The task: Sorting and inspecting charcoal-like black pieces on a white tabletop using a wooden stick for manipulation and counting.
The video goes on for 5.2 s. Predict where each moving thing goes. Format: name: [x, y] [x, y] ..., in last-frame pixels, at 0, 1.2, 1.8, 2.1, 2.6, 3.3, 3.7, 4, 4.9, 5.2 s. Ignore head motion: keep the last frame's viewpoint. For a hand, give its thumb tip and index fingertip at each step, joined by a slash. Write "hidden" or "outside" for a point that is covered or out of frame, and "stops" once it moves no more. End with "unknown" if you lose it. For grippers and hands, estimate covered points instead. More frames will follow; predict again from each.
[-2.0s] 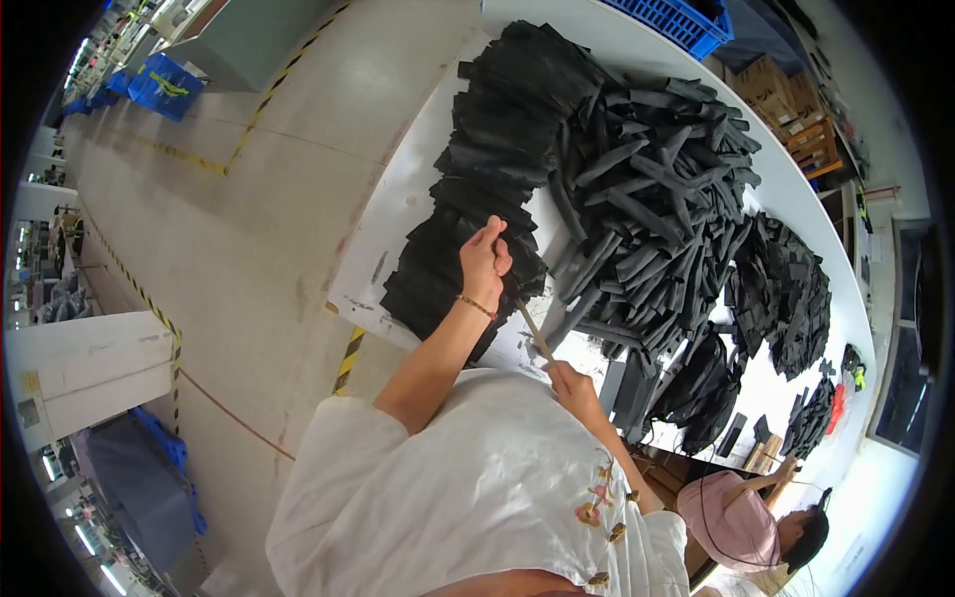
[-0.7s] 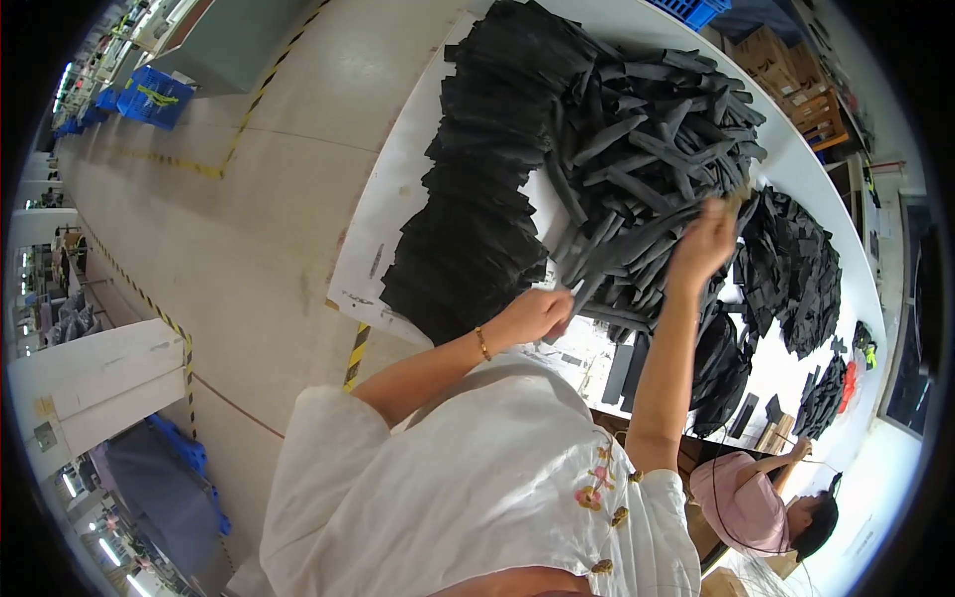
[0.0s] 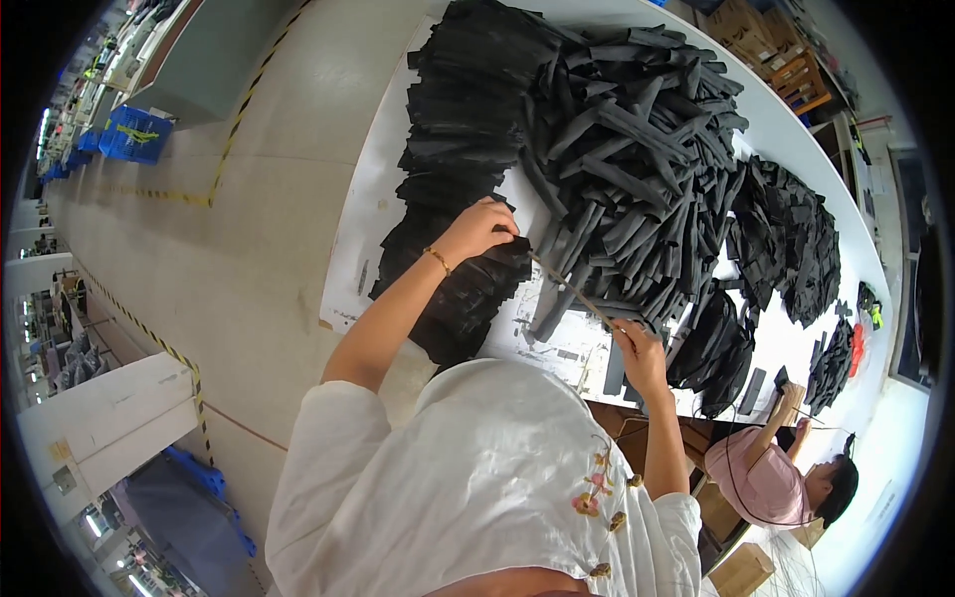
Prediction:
wooden stick: [575, 293] [535, 323] [528, 325] [530, 251] [611, 160] [614, 191] [581, 277] [572, 278] [509, 268] [518, 262]
black fabric sleeve: [504, 248] [508, 281] [483, 262] [519, 270] [591, 276] hidden hidden hidden hidden hidden
black fabric sleeve: hidden hidden hidden hidden hidden [495, 251] [504, 247] [508, 250] [502, 264] [519, 271]
left hand: [510, 241]/[513, 234] [477, 213]/[489, 220] [453, 208]/[465, 214] [472, 210]/[482, 222] [575, 289]/[571, 315] [500, 250]/[500, 244] [503, 241]/[501, 236] [517, 250]/[513, 244] [492, 226]/[499, 230] [500, 227]/[511, 228]
right hand: [621, 333]/[620, 323] [553, 357]/[556, 357] [561, 384]/[562, 384] [542, 327]/[552, 312] [618, 237]/[621, 255] [644, 243]/[647, 235] [628, 310]/[629, 300] [612, 304]/[612, 293] [539, 319]/[541, 317] [536, 313]/[532, 314]

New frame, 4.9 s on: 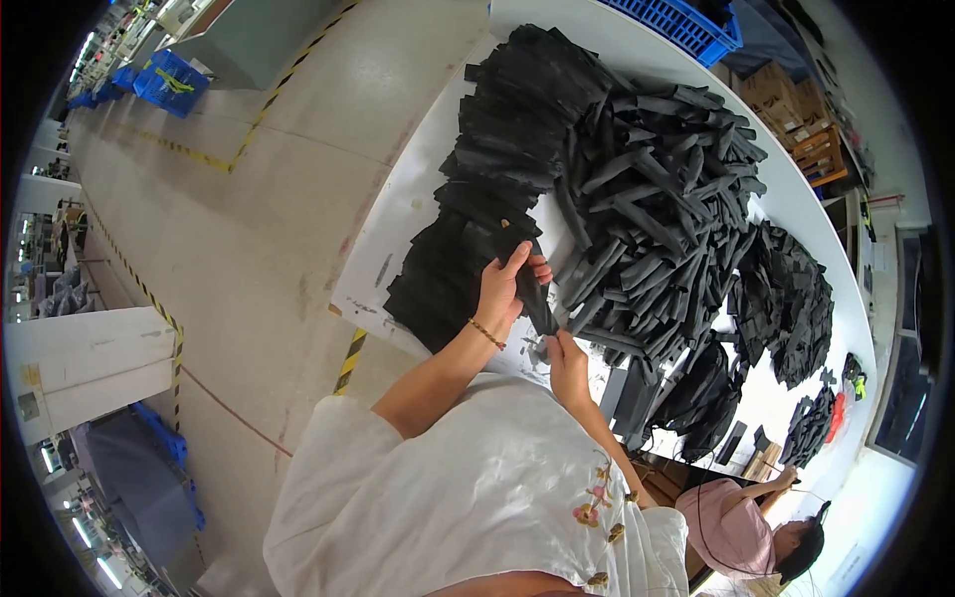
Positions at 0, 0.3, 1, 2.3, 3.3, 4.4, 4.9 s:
wooden stick: [531, 287] [541, 283] [545, 362] [732, 207] [598, 302] [534, 277] [545, 254]
black fabric sleeve: [527, 281] [542, 290] [502, 279] [640, 277] hidden hidden hidden
black fabric sleeve: hidden hidden hidden hidden [529, 261] [501, 222] [538, 244]
left hand: [526, 243]/[531, 249] [533, 246]/[542, 248] [483, 205]/[498, 211] [602, 316]/[595, 338] [527, 259]/[528, 254] [501, 195]/[518, 206] [530, 255]/[541, 251]
right hand: [551, 340]/[552, 338] [550, 333]/[544, 334] [574, 420]/[574, 420] [689, 246]/[681, 251] [638, 339]/[639, 329] [569, 325]/[568, 310] [557, 296]/[557, 287]

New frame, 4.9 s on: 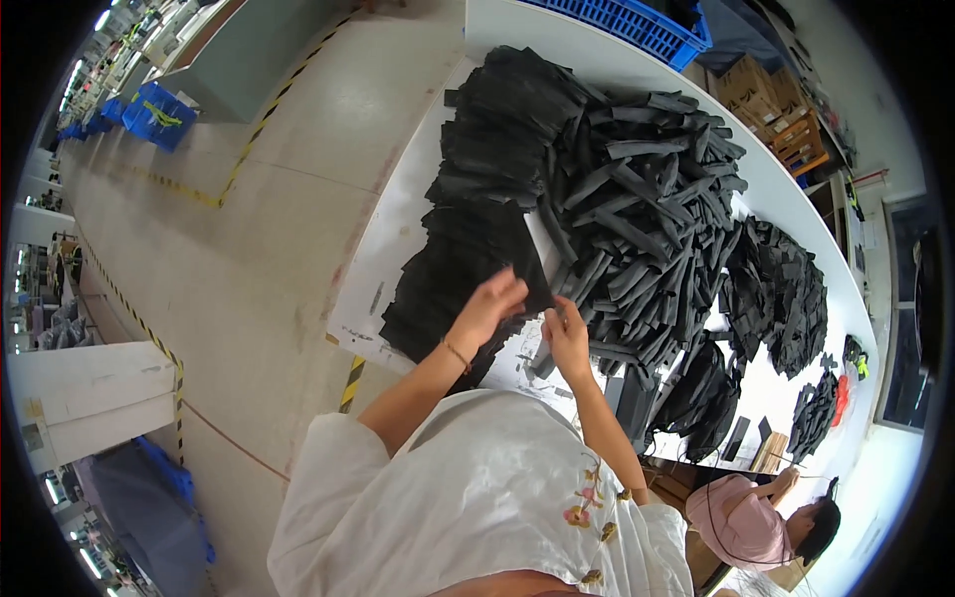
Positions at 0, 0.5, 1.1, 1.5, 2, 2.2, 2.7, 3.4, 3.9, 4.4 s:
wooden stick: [533, 272] [530, 279] [547, 354] [548, 349] [557, 341] [553, 324] [566, 315] [548, 313] [582, 257] [605, 272]
black fabric sleeve: [525, 263] [526, 286] [528, 297] [528, 290] [528, 270] [542, 273] [499, 225] [522, 251] [543, 284] [548, 290]
left hand: [517, 274]/[529, 268] [522, 252]/[527, 255] [518, 242]/[522, 250] [536, 260]/[543, 271] [547, 246]/[545, 261] [561, 255]/[552, 274] [479, 195]/[501, 212] [512, 218]/[534, 238] [544, 240]/[550, 262] [498, 218]/[544, 239]
right hand: [547, 312]/[547, 303] [544, 329]/[545, 319] [564, 404]/[560, 399] [567, 391]/[561, 390] [577, 390]/[573, 386] [558, 359]/[553, 358] [579, 361]/[574, 351] [562, 360]/[554, 358] [557, 303]/[560, 303] [565, 316]/[564, 320]

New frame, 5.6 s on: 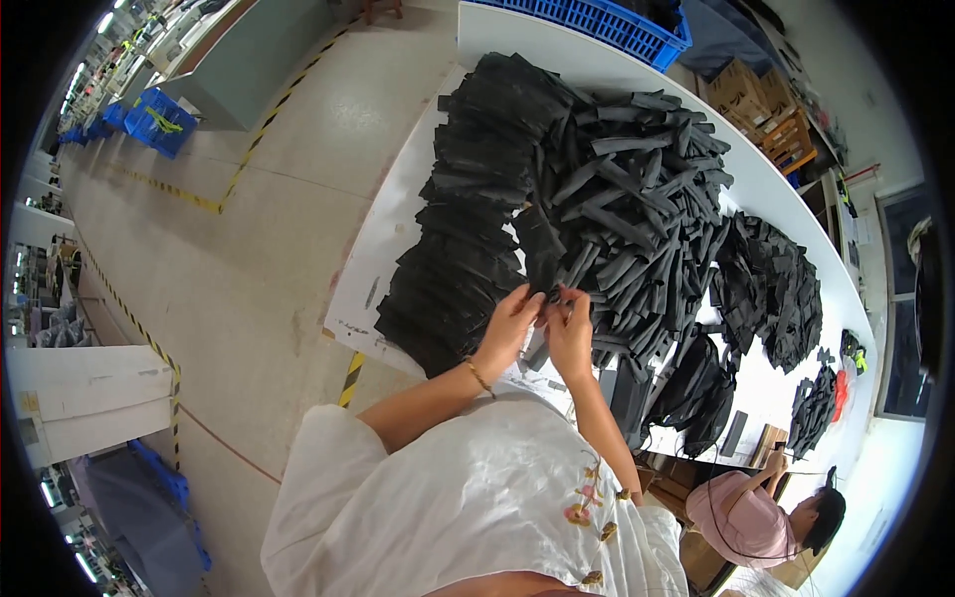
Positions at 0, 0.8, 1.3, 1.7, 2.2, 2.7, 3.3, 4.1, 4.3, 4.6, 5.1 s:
wooden stick: [543, 261] [542, 282] [523, 349] [553, 303] [550, 249] [549, 273] [731, 211] [716, 238] [750, 181] [596, 276] [562, 306]
black fabric sleeve: [540, 251] [536, 272] [495, 286] [527, 292] [530, 291] [562, 312] [573, 369] [639, 270] [701, 182] [630, 143] [630, 143]
left hand: [539, 293]/[545, 292] [541, 255]/[550, 262] [492, 221]/[499, 230] [497, 242]/[511, 251] [500, 249]/[512, 258] [577, 328]/[583, 310] [549, 359]/[541, 369] [526, 357]/[522, 372] [522, 304]/[520, 299] [514, 292]/[512, 284] [514, 285]/[514, 276]
right hand: [554, 307]/[562, 297] [543, 323]/[556, 325] [544, 387]/[556, 385] [559, 348]/[571, 331] [540, 299]/[548, 294] [567, 315]/[567, 305] [690, 235]/[683, 236] [667, 242]/[664, 255] [706, 199]/[716, 209] [617, 311]/[615, 308] [604, 336]/[597, 321]

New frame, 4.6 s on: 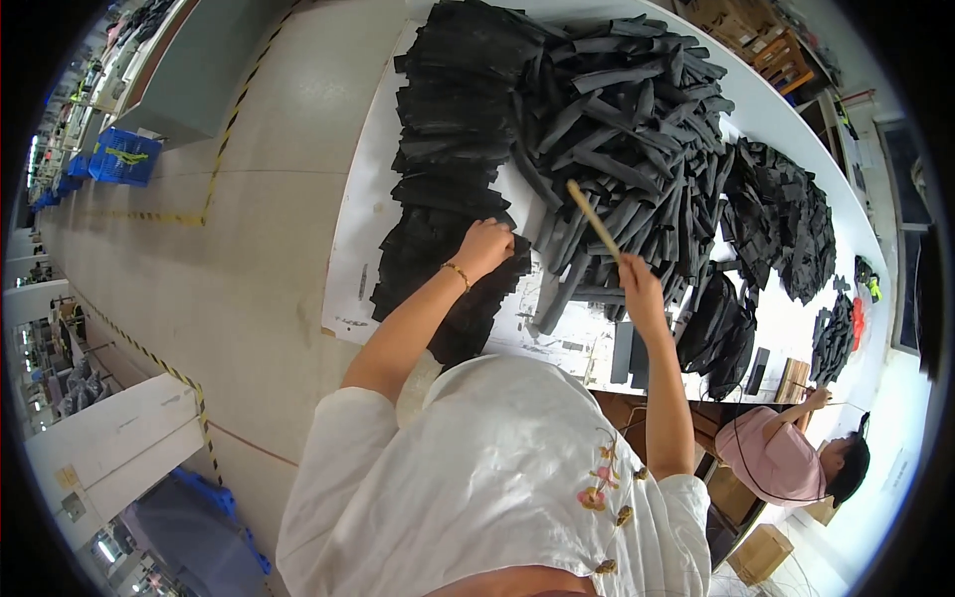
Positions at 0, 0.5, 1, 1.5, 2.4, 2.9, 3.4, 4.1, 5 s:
wooden stick: [598, 227] [565, 264] [558, 263] [513, 267] [549, 325] [555, 226] [753, 173] [576, 273] [557, 276]
black fabric sleeve: [500, 251] [506, 242] [504, 245] [491, 254] [481, 269] [556, 266] [662, 182] [618, 75] [618, 75]
black fabric sleeve: hidden hidden hidden hidden hidden hidden hidden [504, 233] [510, 253]
left hand: [512, 253]/[508, 244] [510, 248]/[509, 238] [511, 251]/[512, 242] [487, 227]/[490, 212] [450, 194]/[460, 197] [559, 260]/[563, 240] [554, 310]/[552, 320] [511, 227]/[512, 222] [518, 247]/[517, 244]
right hand: [627, 263]/[624, 258] [616, 291]/[606, 276] [607, 287]/[597, 273] [530, 295]/[526, 287] [580, 374]/[586, 373] [564, 264]/[567, 261] [717, 159]/[705, 170] [614, 306]/[613, 296] [584, 297]/[584, 283]

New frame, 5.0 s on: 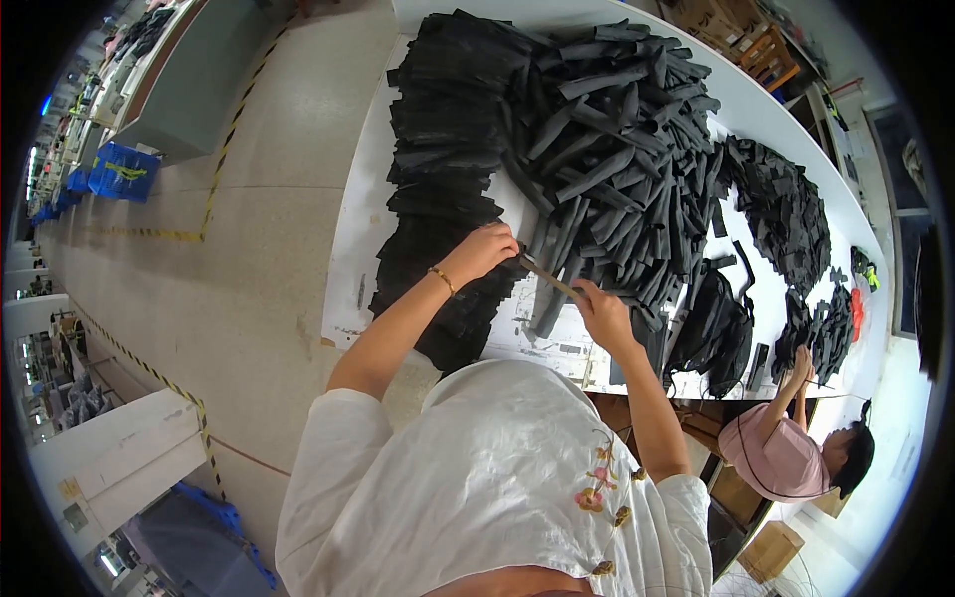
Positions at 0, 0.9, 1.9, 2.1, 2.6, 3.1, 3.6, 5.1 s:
wooden stick: [552, 281] [523, 271] [522, 308] [553, 330] [538, 204] [558, 189] [546, 199] [558, 200]
black fabric sleeve: [506, 260] [515, 264] [497, 268] [449, 238] [508, 247] [518, 257] [519, 258] [533, 265]
left hand: [514, 254]/[512, 251] [502, 241]/[493, 220] [467, 206]/[471, 215] [397, 161]/[407, 170] [464, 191]/[478, 198] [533, 253]/[514, 240] [517, 259]/[519, 252] [526, 277]/[532, 262]
right hand: [579, 300]/[578, 287] [551, 305]/[549, 290] [544, 348]/[547, 350] [575, 365]/[579, 366] [537, 269]/[540, 261] [543, 254]/[542, 258] [532, 264]/[530, 268] [540, 257]/[541, 273]

